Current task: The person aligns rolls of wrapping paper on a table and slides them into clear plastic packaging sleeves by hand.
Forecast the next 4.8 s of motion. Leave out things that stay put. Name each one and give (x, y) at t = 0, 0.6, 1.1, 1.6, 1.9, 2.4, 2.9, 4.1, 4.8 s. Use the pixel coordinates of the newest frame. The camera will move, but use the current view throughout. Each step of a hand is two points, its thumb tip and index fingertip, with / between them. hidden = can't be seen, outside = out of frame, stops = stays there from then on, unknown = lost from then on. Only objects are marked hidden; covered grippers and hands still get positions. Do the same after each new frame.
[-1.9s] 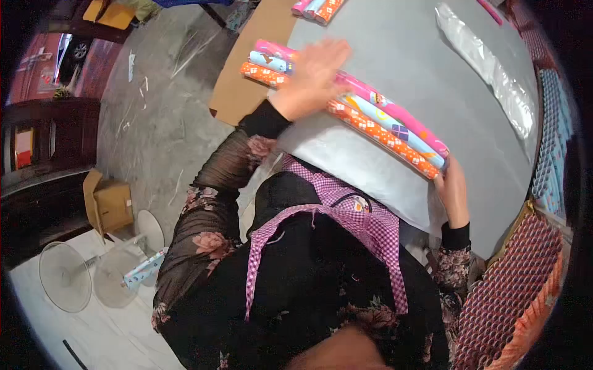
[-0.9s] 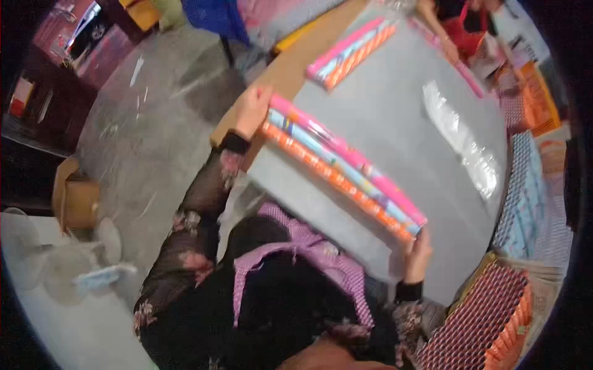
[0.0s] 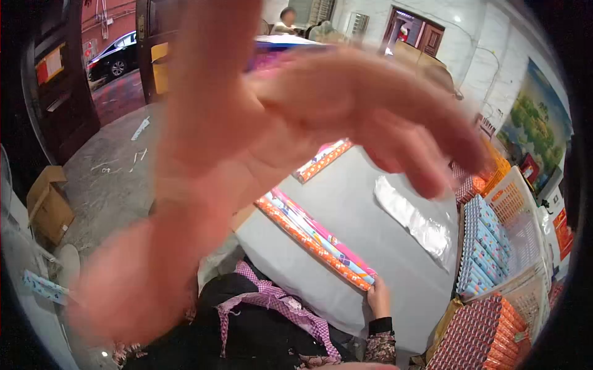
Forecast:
three wrapping paper rolls in a clear sleeve: (313, 239) (319, 248) (310, 232) (310, 226) (311, 226) (259, 191) (308, 229) (321, 228) (321, 231)
left hand: (263, 284)/(400, 118) (248, 104)/(339, 68) (260, 71)/(299, 66) (273, 159)/(273, 163) (324, 81)/(358, 97) (334, 80)/(379, 93) (297, 80)/(331, 76) (319, 231)/(323, 210) (316, 236)/(322, 215)
right hand: (373, 286)/(373, 276) (375, 288)/(373, 279) (377, 266)/(377, 259) (377, 257)/(377, 250) (377, 260)/(376, 252) (375, 262)/(376, 254) (378, 260)/(380, 250) (376, 268)/(376, 259) (381, 259)/(381, 261)

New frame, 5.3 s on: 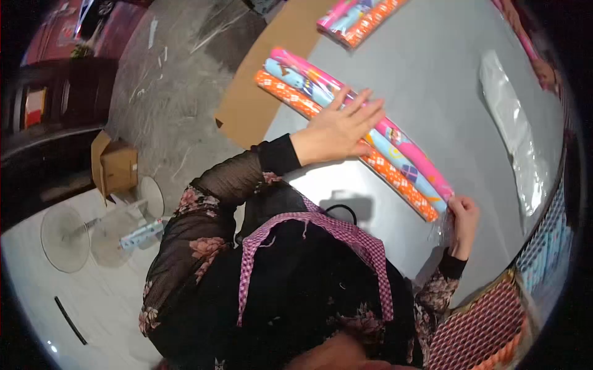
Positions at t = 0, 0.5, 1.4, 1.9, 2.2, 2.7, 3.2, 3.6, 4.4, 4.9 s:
three wrapping paper rolls in a clear sleeve: (363, 129) (359, 125) (356, 121) (356, 120) (356, 117) (367, 131) (362, 130) (363, 140) (366, 151) (359, 159)
left hand: (367, 152)/(380, 111) (367, 151)/(379, 113) (367, 149)/(374, 111) (365, 148)/(373, 112) (365, 148)/(376, 113) (366, 141)/(377, 107) (363, 143)/(373, 105) (338, 175)/(357, 141) (353, 170)/(368, 134) (356, 194)/(389, 162)
right hand: (452, 197)/(450, 203) (451, 196)/(449, 206) (443, 201)/(439, 209) (437, 212)/(433, 219) (435, 209)/(433, 220) (443, 215)/(466, 203) (441, 205)/(448, 189) (417, 244)/(414, 240) (416, 239)/(413, 231) (425, 231)/(429, 223)

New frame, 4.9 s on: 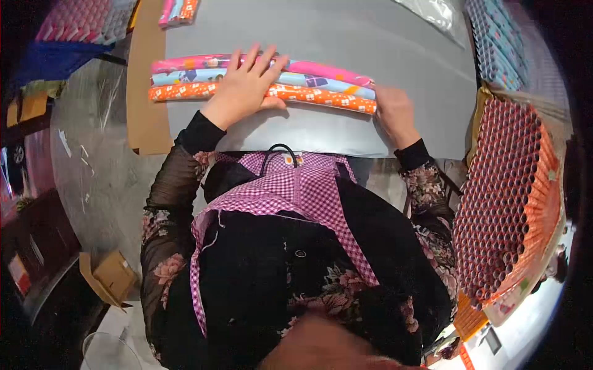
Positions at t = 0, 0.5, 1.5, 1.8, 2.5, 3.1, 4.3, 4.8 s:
three wrapping paper rolls in a clear sleeve: (267, 79) (272, 77) (263, 78) (264, 80) (258, 75) (255, 72) (252, 76) (257, 78)
right hand: (377, 100)/(375, 89) (446, 106)/(444, 103) (384, 106)/(375, 97) (386, 106)/(381, 108) (384, 100)/(385, 105) (380, 93)/(384, 101) (378, 102)/(381, 106) (381, 116)/(374, 104)

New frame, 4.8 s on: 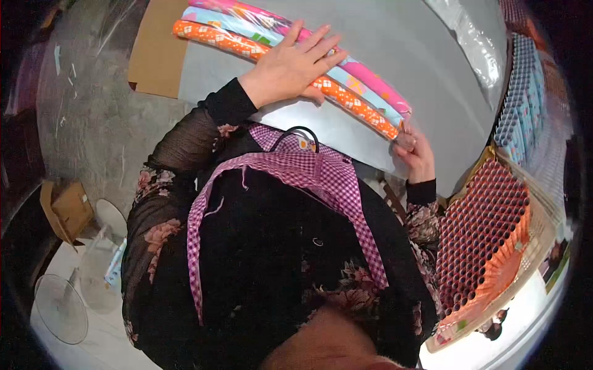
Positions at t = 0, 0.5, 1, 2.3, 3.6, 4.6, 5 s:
right hand: (403, 144)/(401, 129) (403, 134)/(402, 127) (409, 121)/(412, 130) (409, 116)/(406, 124) (412, 108)/(406, 104) (408, 129)/(405, 124) (405, 121)/(402, 126)

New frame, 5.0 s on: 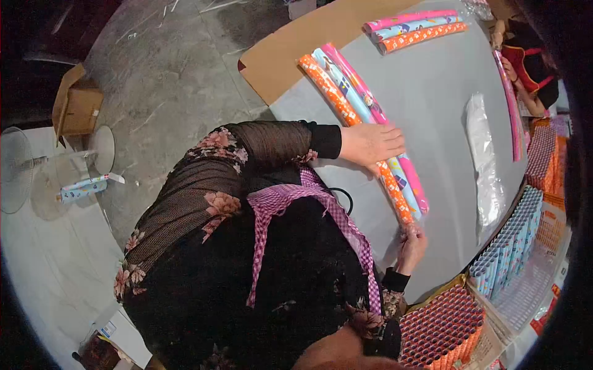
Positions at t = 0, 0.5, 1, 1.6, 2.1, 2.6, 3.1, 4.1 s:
three wrapping paper rolls in a clear sleeve: (373, 132) (375, 132) (383, 144) (390, 147) (381, 141) (380, 144) (370, 131) (372, 133)
left hand: (376, 174)/(402, 147) (375, 174)/(404, 148) (375, 174)/(406, 148) (354, 60)/(356, 35) (337, 53)/(341, 45) (336, 66)/(342, 52) (350, 127)/(370, 91) (349, 124)/(367, 90)
right hand: (411, 223)/(407, 226) (413, 219)/(407, 224) (452, 242)/(460, 238) (430, 223)/(435, 215) (424, 210)/(424, 207) (427, 208)/(425, 205) (429, 207)/(429, 206) (436, 211)/(441, 207)

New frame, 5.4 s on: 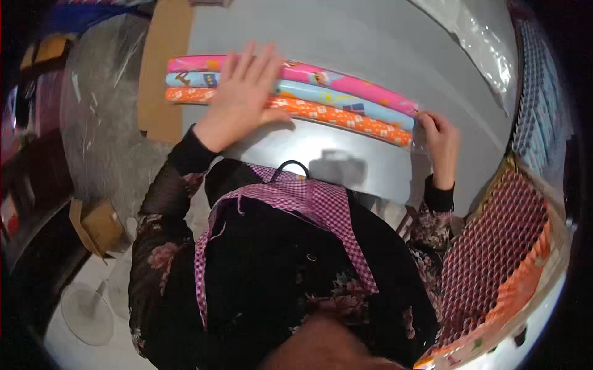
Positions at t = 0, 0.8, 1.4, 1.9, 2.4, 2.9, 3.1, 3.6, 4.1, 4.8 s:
three wrapping paper rolls in a clear sleeve: (296, 91) (282, 85) (282, 79) (281, 81) (285, 87) (291, 88) (293, 89) (323, 92) (270, 80) outside
left hand: (287, 115)/(277, 57) (322, 130)/(321, 71) (322, 130)/(318, 74) (324, 130)/(322, 78) (326, 122)/(324, 72) (293, 117)/(285, 57) (236, 106)/(214, 53) (220, 90)/(196, 46) (223, 140)/(202, 97) (257, 73)/(237, 40)
right hand: (424, 117)/(424, 114) (417, 105)/(421, 117) (414, 130)/(415, 140) (407, 122)/(410, 133) (419, 131)/(432, 107) (416, 124)/(413, 105) (419, 129)/(416, 110) (439, 151)/(438, 136) (393, 51)/(387, 36) outside

